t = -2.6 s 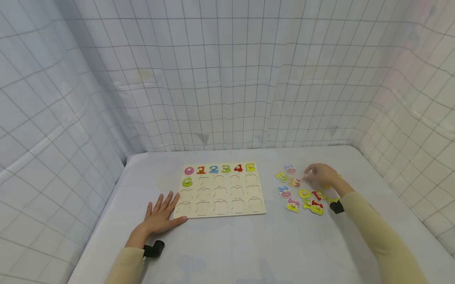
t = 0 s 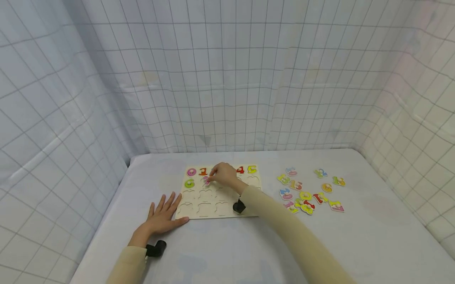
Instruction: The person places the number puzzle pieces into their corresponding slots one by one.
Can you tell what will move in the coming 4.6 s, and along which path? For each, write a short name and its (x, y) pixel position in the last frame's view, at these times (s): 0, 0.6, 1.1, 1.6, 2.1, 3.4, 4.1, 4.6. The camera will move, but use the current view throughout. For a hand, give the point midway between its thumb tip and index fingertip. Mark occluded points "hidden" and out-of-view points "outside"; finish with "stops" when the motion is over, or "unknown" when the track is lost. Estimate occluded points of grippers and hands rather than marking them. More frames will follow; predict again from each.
yellow number 8 puzzle piece: (306, 196) (306, 196) (306, 196) (306, 196) (306, 196) (297, 188) (253, 180) (224, 181)
right hand: (202, 179) (199, 181) (200, 180) (225, 170) (286, 181) (292, 189) (246, 179) (218, 181)

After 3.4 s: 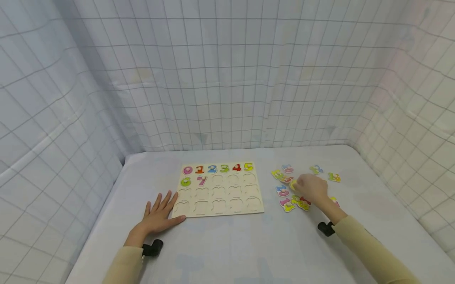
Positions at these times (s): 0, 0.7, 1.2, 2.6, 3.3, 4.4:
yellow number 8 puzzle piece: (294, 185) (249, 178) (221, 179) stops
right hand: (289, 186) (242, 177) (215, 179) (211, 180) (264, 172) (314, 182)

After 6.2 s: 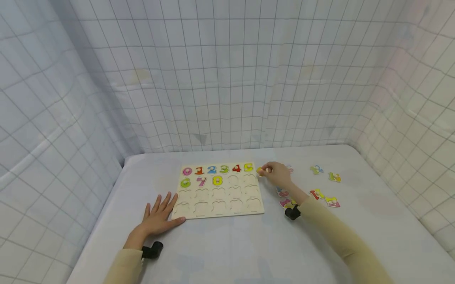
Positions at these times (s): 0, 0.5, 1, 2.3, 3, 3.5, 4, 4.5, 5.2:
orange number 9 puzzle piece: (260, 170) (234, 179) stops
blue and pink number 10 puzzle piece: (290, 169) (290, 169) (290, 169) (290, 169) (284, 168) (255, 176) (249, 178) stops
right hand: (254, 171) (227, 178) (225, 181) (279, 167) (278, 168) (248, 175) (242, 178) (250, 171) (305, 184)

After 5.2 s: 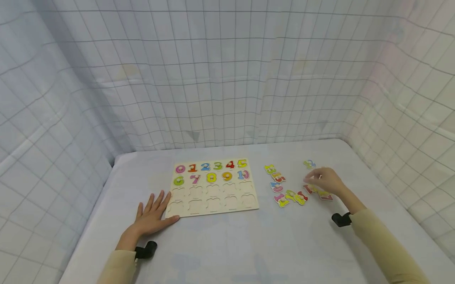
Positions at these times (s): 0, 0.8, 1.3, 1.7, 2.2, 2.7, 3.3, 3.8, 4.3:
yellow and red number 11 puzzle piece: (311, 189) (309, 188) (303, 184) (300, 182) (255, 179) (202, 189) (177, 194) stops
right hand: (298, 179) (302, 189) (296, 184) (293, 181) (250, 179) (197, 188) (173, 193) stops

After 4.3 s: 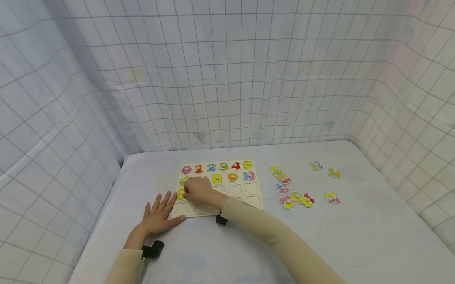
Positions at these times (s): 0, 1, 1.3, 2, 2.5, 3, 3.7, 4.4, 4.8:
green and blue number 12 puzzle piece: (316, 166) (316, 166) (316, 166) (315, 165) (315, 165) (288, 161) (217, 180) (200, 192) (199, 192)
right hand: (178, 194) (296, 154) (304, 160) (307, 164) (308, 164) (279, 160) (211, 179) (193, 191) (193, 192)

